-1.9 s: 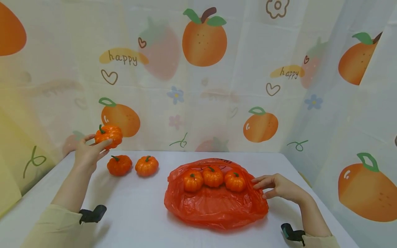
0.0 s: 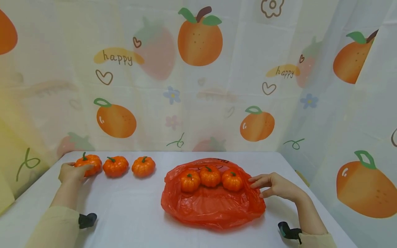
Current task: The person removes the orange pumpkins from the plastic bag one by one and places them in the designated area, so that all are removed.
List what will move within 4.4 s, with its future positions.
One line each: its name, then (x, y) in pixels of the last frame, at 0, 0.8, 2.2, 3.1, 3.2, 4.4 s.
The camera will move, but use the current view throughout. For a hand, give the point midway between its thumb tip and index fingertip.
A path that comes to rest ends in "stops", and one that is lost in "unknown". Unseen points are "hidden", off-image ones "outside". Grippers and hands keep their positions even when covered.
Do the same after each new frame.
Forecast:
left hand: (79, 164) (78, 164) (110, 146) (167, 150) (169, 151) (194, 173)

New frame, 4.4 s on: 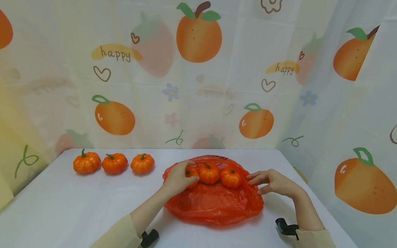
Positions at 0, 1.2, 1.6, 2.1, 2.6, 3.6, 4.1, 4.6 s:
small orange pumpkin: (190, 178) (190, 177) (190, 178) (190, 179) (191, 177) (186, 167) (173, 163) (159, 162)
left hand: (193, 170) (189, 174) (188, 175) (188, 176) (189, 175) (184, 165) (170, 161) (156, 159)

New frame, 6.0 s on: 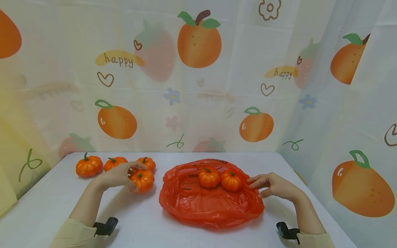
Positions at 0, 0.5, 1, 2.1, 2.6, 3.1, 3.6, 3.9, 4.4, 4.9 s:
left hand: (139, 180) (140, 182) (139, 184) (136, 183) (137, 178) (147, 170) (162, 163) (171, 162) (189, 168) (197, 172)

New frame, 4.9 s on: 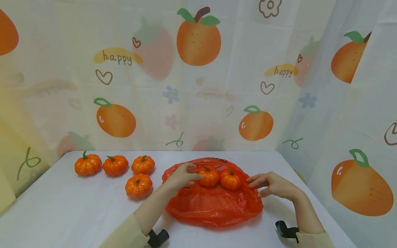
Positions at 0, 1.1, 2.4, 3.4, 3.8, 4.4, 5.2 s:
small orange pumpkin: (208, 176) (209, 176) (208, 176) (209, 177) (209, 177) (211, 177) (204, 162)
left hand: (196, 171) (196, 169) (198, 171) (198, 173) (199, 173) (202, 172) (195, 157)

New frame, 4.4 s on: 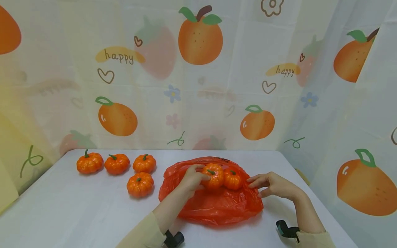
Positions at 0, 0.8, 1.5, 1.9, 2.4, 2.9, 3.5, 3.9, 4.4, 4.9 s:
small orange pumpkin: (212, 176) (205, 161) (187, 150) (178, 150) (161, 150) (146, 153) (127, 157) (117, 164) (109, 172) (105, 177)
left hand: (203, 171) (196, 156) (177, 146) (168, 146) (152, 145) (137, 148) (117, 152) (107, 159) (100, 166) (98, 173)

